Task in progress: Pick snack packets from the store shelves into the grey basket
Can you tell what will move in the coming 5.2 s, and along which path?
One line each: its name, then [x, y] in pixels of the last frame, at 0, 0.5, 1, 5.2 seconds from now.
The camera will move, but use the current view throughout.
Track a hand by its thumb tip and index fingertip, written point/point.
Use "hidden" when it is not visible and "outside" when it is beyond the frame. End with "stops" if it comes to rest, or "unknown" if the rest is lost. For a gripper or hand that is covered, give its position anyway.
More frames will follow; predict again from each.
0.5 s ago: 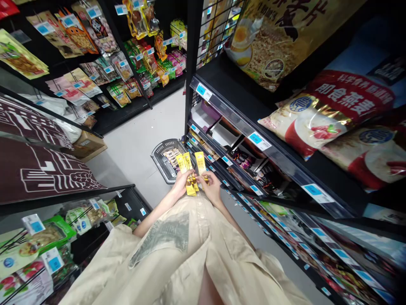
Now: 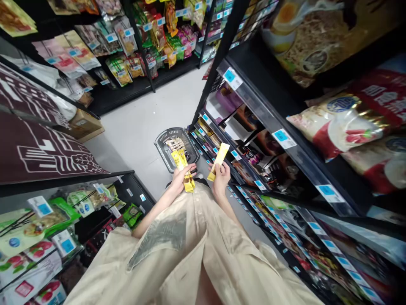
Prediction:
bunch of yellow snack packets: [184, 169] [175, 171] [181, 169] [211, 131]
left hand: [192, 165]/[191, 165] [181, 165]/[179, 165] [181, 156]/[179, 161] [214, 136]/[216, 130]
right hand: [215, 164]/[218, 161] [176, 184]/[177, 168] [187, 182]/[184, 168] [212, 129]/[209, 128]

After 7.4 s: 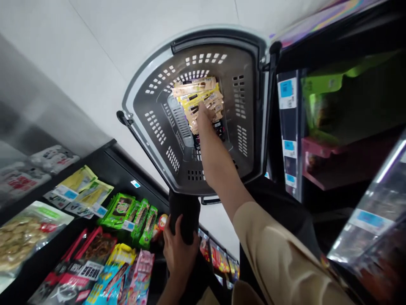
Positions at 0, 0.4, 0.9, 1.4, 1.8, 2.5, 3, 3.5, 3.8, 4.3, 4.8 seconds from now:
bunch of beige and yellow snack packets: [204, 113] [204, 121] hidden hidden hidden hidden hidden hidden hidden hidden hidden
left hand: [188, 232]/[180, 216] [191, 230]/[183, 214] [202, 276]/[198, 249] unknown
right hand: [201, 106]/[206, 114] [200, 117]/[202, 117] unknown

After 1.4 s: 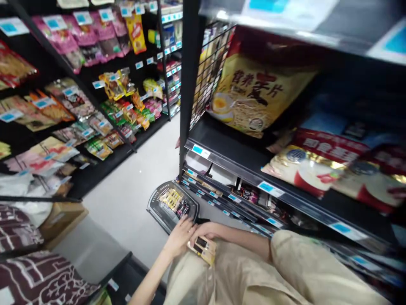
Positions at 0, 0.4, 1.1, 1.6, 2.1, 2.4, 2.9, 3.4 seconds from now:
bunch of beige and yellow snack packets: [202, 247] [194, 249] [206, 241] [217, 242] [226, 245] [228, 246] [224, 241] [221, 243]
yellow snack packet: hidden hidden hidden hidden hidden hidden [247, 242] [238, 248]
left hand: [189, 241]/[198, 227] [188, 255]/[188, 246] [217, 255]/[213, 240] [229, 263]/[224, 242] [238, 263]/[230, 248] [239, 260]/[228, 242] [237, 258]/[228, 239] [234, 259]/[228, 242]
right hand: [182, 237]/[184, 236] [187, 237]/[186, 257] [210, 247]/[213, 237] [219, 244]/[223, 240] [235, 237]/[231, 232] [228, 231]/[227, 217] [251, 231]/[245, 217] [237, 247]/[231, 236]

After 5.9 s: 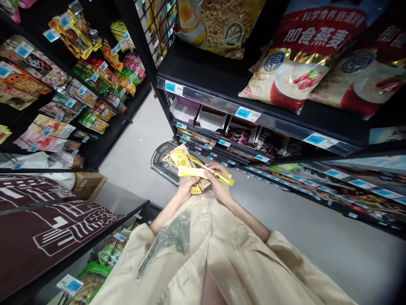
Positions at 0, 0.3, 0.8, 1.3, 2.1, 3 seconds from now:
bunch of beige and yellow snack packets: [187, 168] [184, 168] [189, 167] [179, 162] [172, 171] [159, 173]
yellow snack packet: hidden hidden [203, 175] [214, 167] [208, 166] [192, 156]
left hand: [201, 177]/[196, 168] [195, 174]/[191, 167] [199, 172]/[197, 167] [188, 166]/[187, 164] [178, 174]/[179, 172] [164, 178]/[166, 175]
right hand: [207, 170]/[209, 169] [202, 191]/[200, 179] [197, 178]/[202, 166] [212, 163]/[211, 159] [210, 158]/[203, 160] [185, 159]/[189, 162]

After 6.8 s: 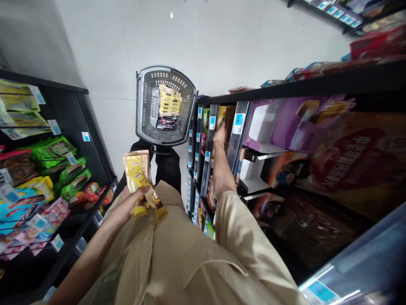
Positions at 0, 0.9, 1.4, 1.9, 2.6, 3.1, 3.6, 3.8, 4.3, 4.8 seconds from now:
bunch of beige and yellow snack packets: [139, 180] [140, 184] [151, 183] [150, 186] [125, 200] [112, 189] [98, 177] [102, 178] [112, 185] [108, 193]
pair of yellow snack packets: hidden [156, 195] [152, 186] [158, 185] [170, 215] [163, 216] [164, 216] [166, 214] [171, 220] [241, 233]
left hand: [151, 187]/[151, 182] [155, 207]/[156, 185] [160, 213]/[161, 186] [160, 216]/[158, 192] [143, 245]/[153, 200] [136, 237]/[150, 190] [129, 221]/[141, 185] [129, 222]/[142, 185] [144, 231]/[151, 183] [135, 241]/[143, 190]
right hand: [220, 129]/[223, 120] [160, 215]/[169, 207] [145, 212]/[158, 203] [132, 219]/[151, 207] [191, 232]/[160, 201] [173, 241]/[168, 201] [189, 235]/[182, 196] [191, 227]/[185, 195] [165, 238]/[178, 194] [255, 245]/[235, 216]

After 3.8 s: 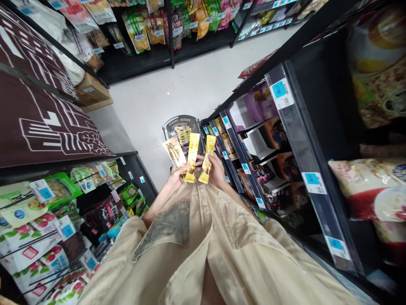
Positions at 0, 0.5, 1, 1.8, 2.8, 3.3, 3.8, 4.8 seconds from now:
bunch of beige and yellow snack packets: [176, 157] [180, 156] [180, 157] [181, 161] [179, 177] [183, 173] [186, 169] [187, 167]
pair of yellow snack packets: [200, 158] [202, 158] [229, 153] [206, 163] [219, 125] [223, 126] [220, 125] hidden
left hand: [189, 166]/[188, 161] [195, 166]/[191, 157] [193, 166]/[189, 158] [193, 168]/[189, 164] [189, 176]/[187, 180] unknown
right hand: [207, 153]/[205, 154] [200, 158]/[202, 153] [232, 151]/[226, 151] [204, 169]/[206, 170] [219, 127]/[218, 127] [223, 125]/[219, 130] [219, 127]/[220, 125] [189, 162]/[192, 157]

